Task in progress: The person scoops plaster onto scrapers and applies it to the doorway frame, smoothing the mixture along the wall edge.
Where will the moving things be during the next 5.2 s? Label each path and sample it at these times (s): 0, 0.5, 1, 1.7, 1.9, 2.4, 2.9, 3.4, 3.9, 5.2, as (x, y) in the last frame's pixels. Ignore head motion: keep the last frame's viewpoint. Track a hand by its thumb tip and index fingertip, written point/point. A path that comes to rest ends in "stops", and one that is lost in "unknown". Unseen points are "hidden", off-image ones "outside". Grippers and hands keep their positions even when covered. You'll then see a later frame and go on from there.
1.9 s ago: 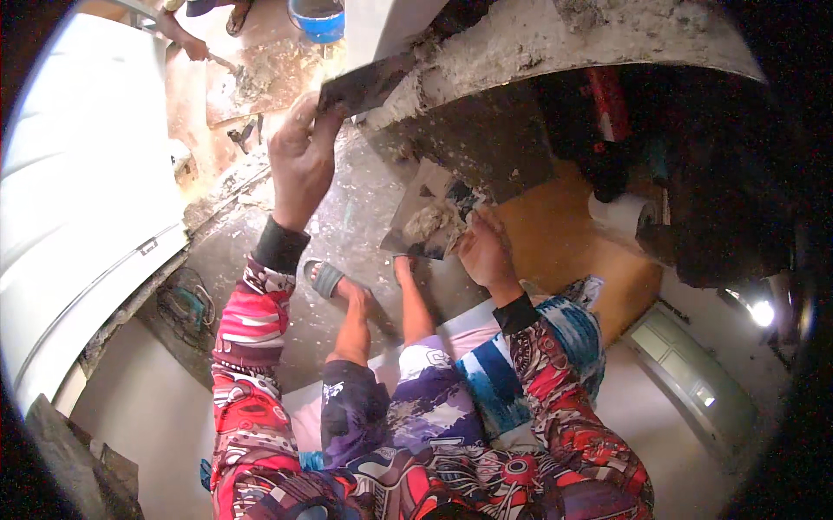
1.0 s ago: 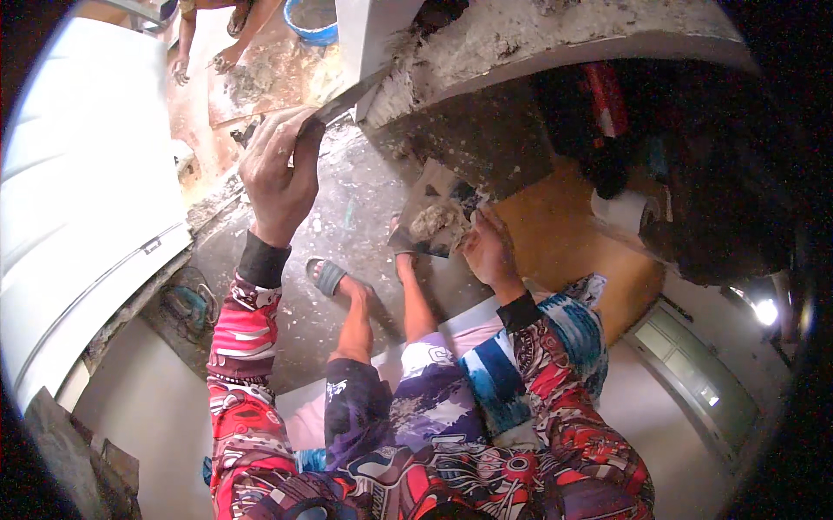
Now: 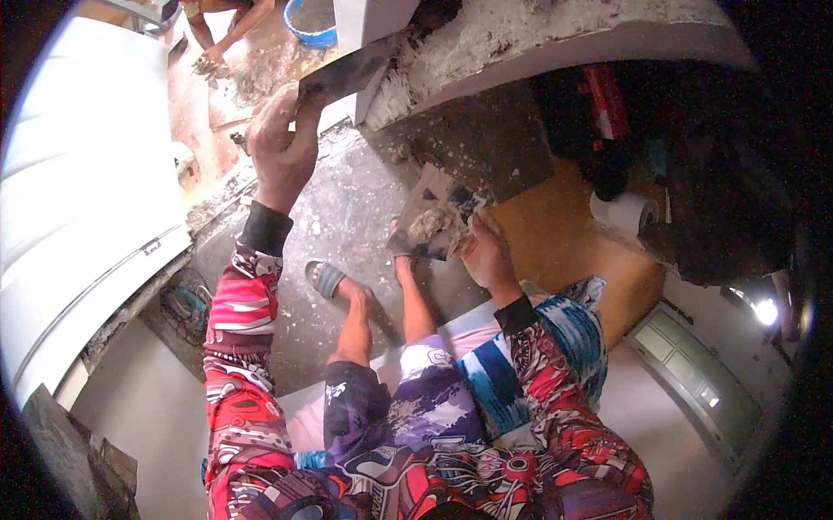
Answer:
flat metal scraper: (348, 74) (348, 75) (345, 79) (340, 96) (347, 94) (348, 47) (315, 143) (330, 216) (328, 205) (359, 191)
flat metal scraper: (436, 214) (435, 214) (434, 215) (435, 215) (428, 214) (429, 218) (427, 202) (403, 165) (411, 157) (414, 179)
left hand: (314, 100)/(313, 91) (323, 98)/(322, 89) (316, 111)/(316, 100) (309, 125)/(314, 110) (316, 122)/(319, 111) (312, 76)/(310, 70) (281, 164)/(294, 145) (308, 239)/(322, 215) (308, 232)/(327, 210) (338, 200)/(358, 194)
right hand: (474, 221)/(472, 214) (475, 218)/(473, 212) (474, 219)/(472, 213) (463, 224)/(462, 216) (464, 217)/(462, 214) (461, 227)/(456, 216) (468, 208)/(460, 196) (451, 175)/(447, 169) (444, 182)/(438, 168) (421, 191)/(430, 171)

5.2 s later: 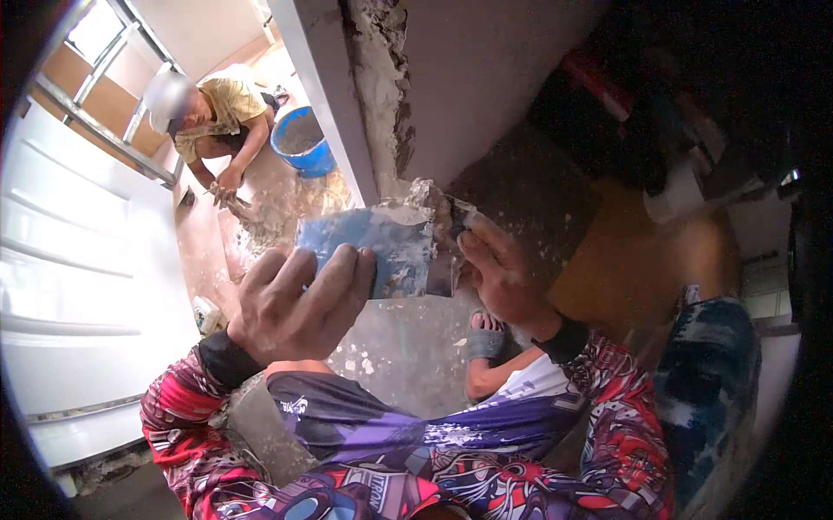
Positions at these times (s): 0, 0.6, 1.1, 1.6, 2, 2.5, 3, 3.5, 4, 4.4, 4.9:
flat metal scraper: (366, 255) (382, 246) (362, 244) (328, 93) (304, 90) (321, 95) (312, 91) (323, 82) (322, 77) (320, 61) (309, 83)
flat metal scraper: (446, 234) (437, 216) (437, 246) (417, 214) (420, 215) (425, 213) (429, 209) stops
left hand: (342, 281)/(363, 255) (339, 276)/(362, 253) (337, 270)/(359, 248) (286, 137)/(302, 107) (288, 112)/(284, 99) (301, 113)/(301, 135) (303, 120)/(298, 139) (309, 113)/(305, 136) (314, 112)/(308, 133) (301, 84)/(296, 118) (292, 121)/(286, 152)
right hand: (462, 244)/(462, 218) (480, 218)/(467, 207) (453, 237)/(431, 232) (469, 204)/(451, 190) (470, 205)/(452, 192) (477, 203)/(461, 195) (480, 202)/(466, 190) (481, 203)/(465, 191) (479, 206)/(473, 188) stops

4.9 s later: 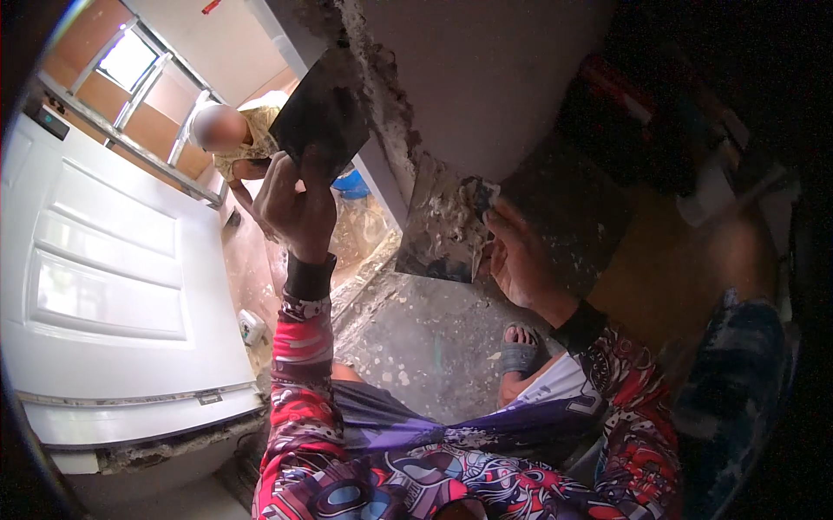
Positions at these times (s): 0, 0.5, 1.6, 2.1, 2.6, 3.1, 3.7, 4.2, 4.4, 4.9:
flat metal scraper: (320, 117) (309, 114) (376, 254) (356, 259) (391, 267) (395, 263) (415, 294) (391, 279) (366, 272) (340, 257)
flat metal scraper: (444, 220) (445, 221) (442, 236) (425, 253) (437, 251) (443, 246) (442, 230) (412, 265) (404, 257) (435, 267)
left hand: (309, 149)/(306, 175) (305, 143)/(300, 166) (359, 282)/(366, 263) (321, 242)/(339, 225) (372, 249)/(387, 250) (388, 299)/(386, 296) (403, 306)/(402, 301) (371, 294)/(373, 279) (351, 288)/(352, 273) (330, 281)/(327, 264)
right hand: (488, 214)/(483, 201) (494, 213)/(491, 200) (481, 228)/(468, 214) (470, 239)/(457, 231) (477, 241)/(463, 230) (476, 236)/(468, 223) (473, 231)/(463, 227) (444, 287)/(427, 260) (459, 293)/(424, 265) (462, 247)/(451, 247)

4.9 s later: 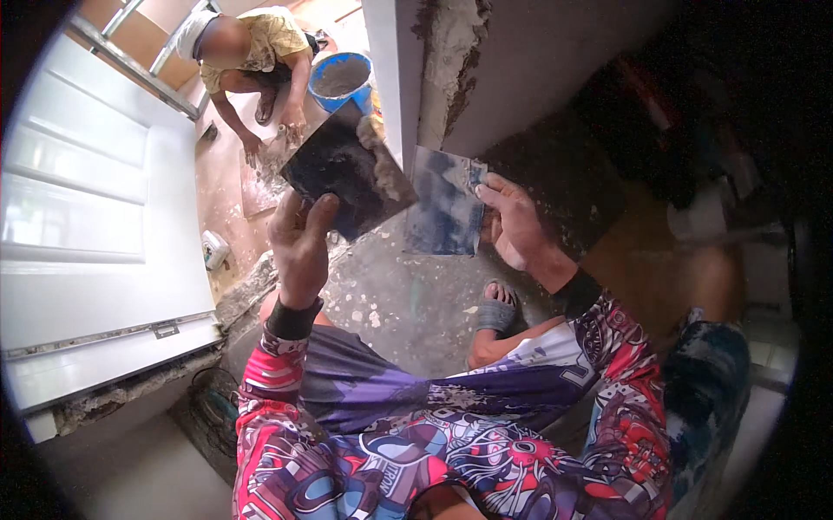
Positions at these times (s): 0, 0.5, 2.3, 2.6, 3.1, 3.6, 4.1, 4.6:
flat metal scraper: (348, 172) (407, 190) (312, 102) (380, 79) (401, 78) (405, 27) outside hidden
flat metal scraper: (445, 203) (456, 173) (476, 146) (504, 149) stops
left hand: (331, 198)/(330, 177) (377, 211)/(385, 190) (292, 140)/(282, 122) (355, 117)/(350, 106) (368, 111)/(379, 94) (379, 52)/(373, 48) outside unknown
right hand: (479, 188)/(466, 186) (484, 181)/(464, 164) (523, 151)/(497, 135) (552, 159)/(530, 132) (550, 160)/(534, 130) (552, 156)/(529, 139) (544, 160)/(528, 137) (542, 165)/(527, 137)

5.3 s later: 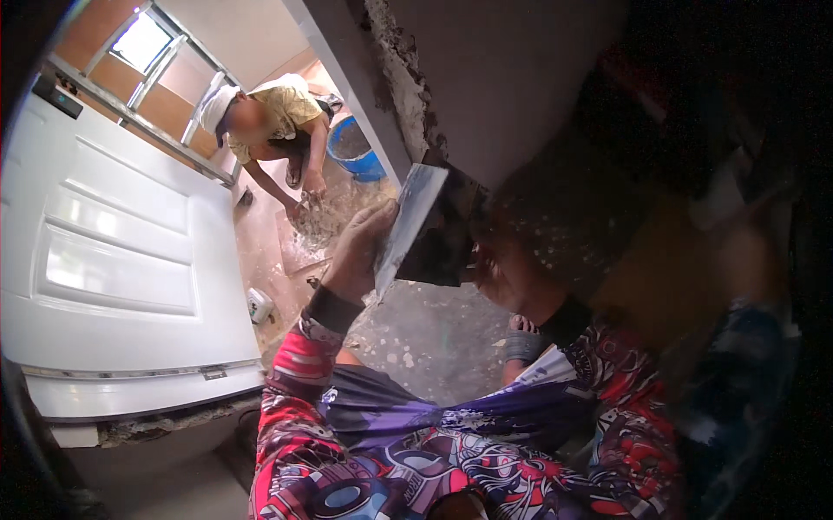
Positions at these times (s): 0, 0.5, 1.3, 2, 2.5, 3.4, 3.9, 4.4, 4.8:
flat metal scraper: (407, 227) (353, 197) (383, 114) (409, 143) (415, 131) (413, 171) (370, 168) (375, 155) (359, 120)
flat metal scraper: (445, 224) (462, 208) (513, 186) (515, 182) (519, 181) (520, 182) (503, 181) stops
left hand: (391, 206)/(412, 205) (341, 210)/(343, 208) (395, 147)/(392, 152) (421, 177)/(414, 182) (433, 167)/(428, 170) (420, 205)/(410, 210) (357, 202)/(353, 199) (358, 180)/(356, 170) (345, 143)/(340, 137)
right hand: (477, 226)/(468, 213) (502, 216)/(488, 192) (554, 195)/(541, 167) (557, 198)/(541, 170) (558, 192)/(545, 167) (557, 191)/(543, 163) (546, 191)/(532, 162) stops

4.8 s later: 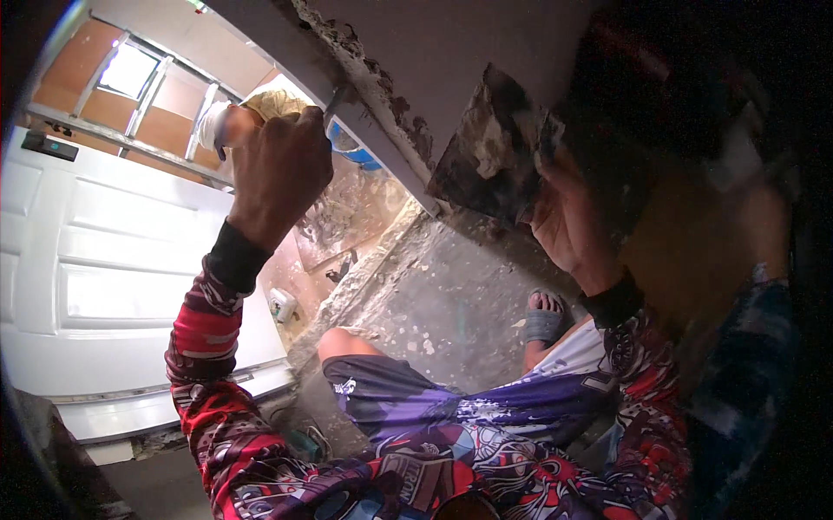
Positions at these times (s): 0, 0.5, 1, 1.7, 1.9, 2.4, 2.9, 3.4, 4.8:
flat metal scraper: (331, 105) (288, 70) (190, 80) (401, 216) (365, 211) (315, 211) (418, 218) (264, 122) (316, 127)
flat metal scraper: (495, 147) (492, 145) (475, 158) (453, 216) (458, 201) (456, 201) (459, 203) (467, 187) (473, 185)
left hand: (318, 131)/(314, 126) (272, 104)/(276, 74) (192, 113)/(195, 91) (387, 200)/(407, 194) (338, 207)/(355, 210) (299, 244)/(307, 231) (411, 269)/(411, 260) (258, 126)/(239, 114) (319, 124)/(304, 114)
right hand: (544, 156)/(526, 128) (546, 157)/(530, 128) (528, 164)/(505, 140) (495, 207)/(476, 185) (507, 197)/(487, 178) (493, 202)/(486, 180) (494, 197)/(484, 179) (510, 183)/(493, 165) (513, 181)/(497, 162)

